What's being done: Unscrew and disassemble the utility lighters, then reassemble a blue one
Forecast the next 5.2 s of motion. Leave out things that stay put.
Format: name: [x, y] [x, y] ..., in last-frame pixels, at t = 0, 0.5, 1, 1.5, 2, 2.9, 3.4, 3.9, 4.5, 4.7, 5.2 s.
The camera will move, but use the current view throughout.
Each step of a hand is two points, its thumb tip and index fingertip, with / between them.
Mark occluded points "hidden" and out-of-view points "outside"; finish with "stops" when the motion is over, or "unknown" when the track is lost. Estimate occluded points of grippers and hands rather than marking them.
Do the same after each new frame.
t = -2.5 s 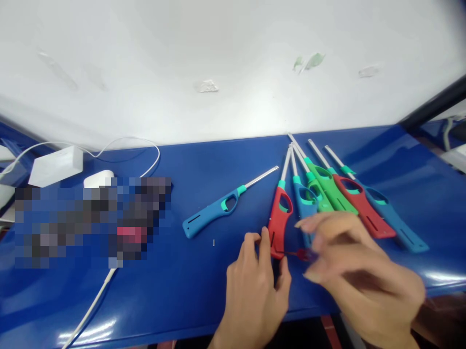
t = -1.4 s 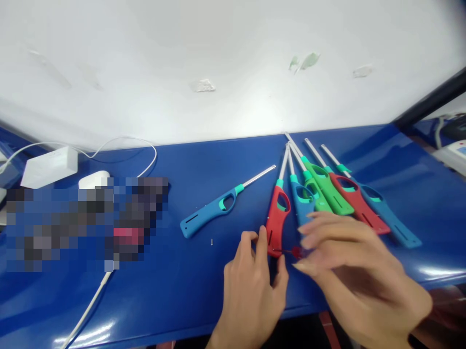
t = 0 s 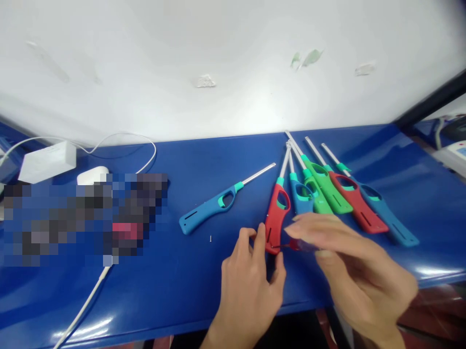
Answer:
screwdriver with dark red handle: [297, 245] [312, 241] [305, 253] [304, 235] [281, 222] [305, 256] [300, 253] [299, 251] [302, 248] [325, 249] [349, 247]
red utility lighter: [277, 207] [277, 207] [277, 207] [278, 208] [277, 199] [276, 209] [275, 208] [275, 210] [269, 218] [257, 220] [254, 215]
small silver screw: hidden hidden hidden [272, 241] [257, 216] [241, 219] stops
left hand: [272, 253]/[267, 227] [271, 252]/[266, 226] [269, 253]/[266, 226] [270, 253]/[266, 226] [270, 254]/[268, 227] [267, 264]/[266, 238] [266, 259]/[259, 232] [262, 258]/[263, 243] [249, 264]/[253, 254] [238, 263]/[239, 246] [291, 249]/[278, 220]
right hand: [306, 250]/[304, 249] [324, 247]/[327, 248] [275, 244]/[274, 249] [277, 230]/[279, 240] [264, 213]/[259, 218] [285, 243]/[277, 244] [281, 242]/[273, 245] [279, 240]/[274, 252] [278, 236]/[272, 243] [300, 236]/[290, 236] [324, 236]/[310, 226]

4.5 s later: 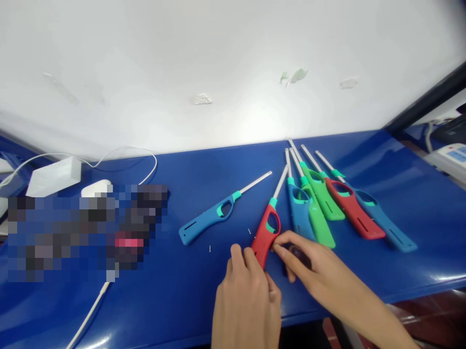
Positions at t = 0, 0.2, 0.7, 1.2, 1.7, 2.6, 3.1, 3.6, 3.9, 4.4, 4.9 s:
screwdriver with dark red handle: [300, 256] [322, 257] [345, 254] [338, 256] [345, 258] [357, 287] [333, 280] [321, 259] [323, 257] [323, 254] [322, 250]
red utility lighter: [268, 227] [256, 229] [253, 224] stops
blue utility lighter: [299, 207] [299, 207] [289, 211] [292, 212] stops
left hand: [249, 274]/[253, 264] [238, 273]/[239, 256] [290, 257]/[276, 229] [287, 260]/[277, 237] [290, 262]/[279, 236] stops
right hand: [277, 245]/[272, 252] [297, 244]/[289, 244] [320, 244]/[307, 234] [332, 253]/[330, 249] [346, 251]/[343, 247] [352, 289]/[341, 279] [346, 287]/[333, 290] [332, 260]/[330, 257] [331, 257]/[327, 256] [333, 254]/[327, 244] unknown

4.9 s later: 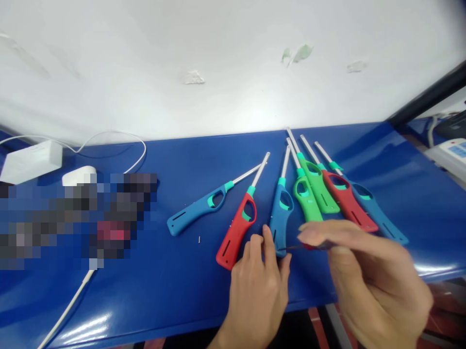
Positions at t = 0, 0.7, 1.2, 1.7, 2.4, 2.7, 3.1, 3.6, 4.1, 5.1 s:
screwdriver with dark red handle: [312, 245] [311, 240] [308, 246] [310, 237] [349, 243] [312, 255] [304, 248] [299, 245] [341, 248] [333, 240]
left hand: [282, 252]/[268, 227] [281, 252]/[268, 228] [282, 252]/[268, 228] [283, 252]/[267, 228] [280, 253]/[268, 227] [276, 255]/[267, 227] [279, 255]/[268, 227] [276, 254]/[266, 228] [274, 258]/[265, 229] [272, 253]/[266, 233]

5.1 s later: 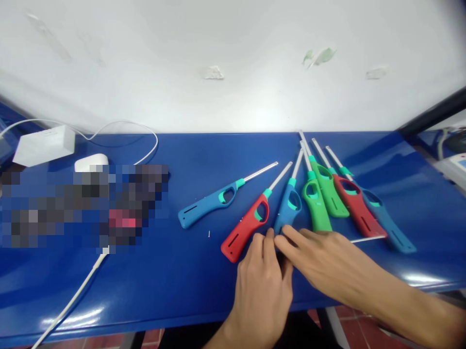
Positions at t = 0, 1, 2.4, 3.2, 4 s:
screwdriver with dark red handle: [346, 242] [354, 236] [332, 240] hidden [368, 275]
blue utility lighter: [289, 207] [290, 206] [282, 200] stops
green utility lighter: [315, 198] [315, 198] [315, 214] [307, 212] [303, 212]
left hand: [281, 252]/[276, 232] [281, 252]/[274, 230] [285, 246]/[280, 223] [309, 261]/[293, 236] [299, 264]/[294, 241]
right hand: [300, 247]/[283, 249] [296, 240]/[293, 244] [314, 228]/[312, 217] unknown

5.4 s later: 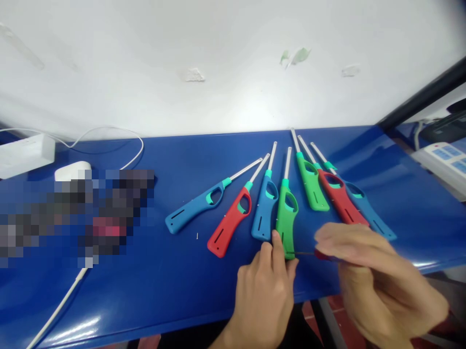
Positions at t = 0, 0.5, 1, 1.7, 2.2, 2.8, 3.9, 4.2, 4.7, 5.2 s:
screwdriver with dark red handle: [324, 254] [325, 258] [326, 250] [328, 251] [326, 251] [330, 254] [329, 247] [332, 245] [327, 252] [321, 252]
left hand: [287, 256]/[277, 232] [287, 257]/[277, 232] [272, 261]/[274, 242] [229, 285]/[240, 267] [192, 233]/[194, 228] [293, 261]/[273, 230] [288, 258]/[274, 233] stops
right hand: [334, 258]/[330, 257] [329, 263]/[334, 269] [336, 255]/[333, 248] [335, 257]/[340, 251] [326, 255]/[340, 249] [329, 253]/[341, 254] [343, 257]/[339, 235] [340, 251]/[351, 224] [331, 254]/[341, 252] [291, 247]/[293, 246]

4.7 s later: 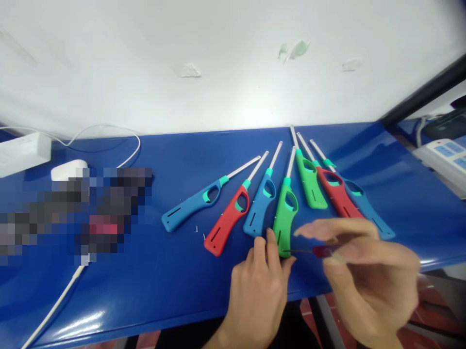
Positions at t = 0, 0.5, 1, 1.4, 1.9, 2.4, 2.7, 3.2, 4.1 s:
screwdriver with dark red handle: [323, 251] [318, 251] [309, 239] [256, 204] [258, 195] [348, 257] [335, 221] [433, 273] [363, 301]
green utility lighter: [286, 207] [287, 206] [287, 205] [280, 230] [276, 230] [284, 214] [288, 211] [297, 210] [294, 209]
green utility lighter: [308, 174] [308, 174] [308, 174] [308, 174] [308, 174] [308, 174] [311, 175] [314, 222] [311, 222]
small silver screw: hidden hidden [283, 248] [227, 218] [208, 222] stops
left hand: [285, 257]/[273, 232] [284, 258]/[272, 231] [281, 258]/[273, 231] [283, 260]/[273, 234] [285, 261]/[270, 232] [282, 260]/[278, 256] [278, 252]/[273, 249] [302, 266]/[290, 241] [303, 271]/[289, 248]
right hand: [327, 253]/[336, 251] [288, 246]/[290, 245] [285, 239]/[286, 247] [227, 214]/[233, 218] [230, 197]/[232, 199] [318, 242]/[311, 239] [317, 208]/[316, 187] [445, 278]/[396, 274] [362, 307]/[359, 305]

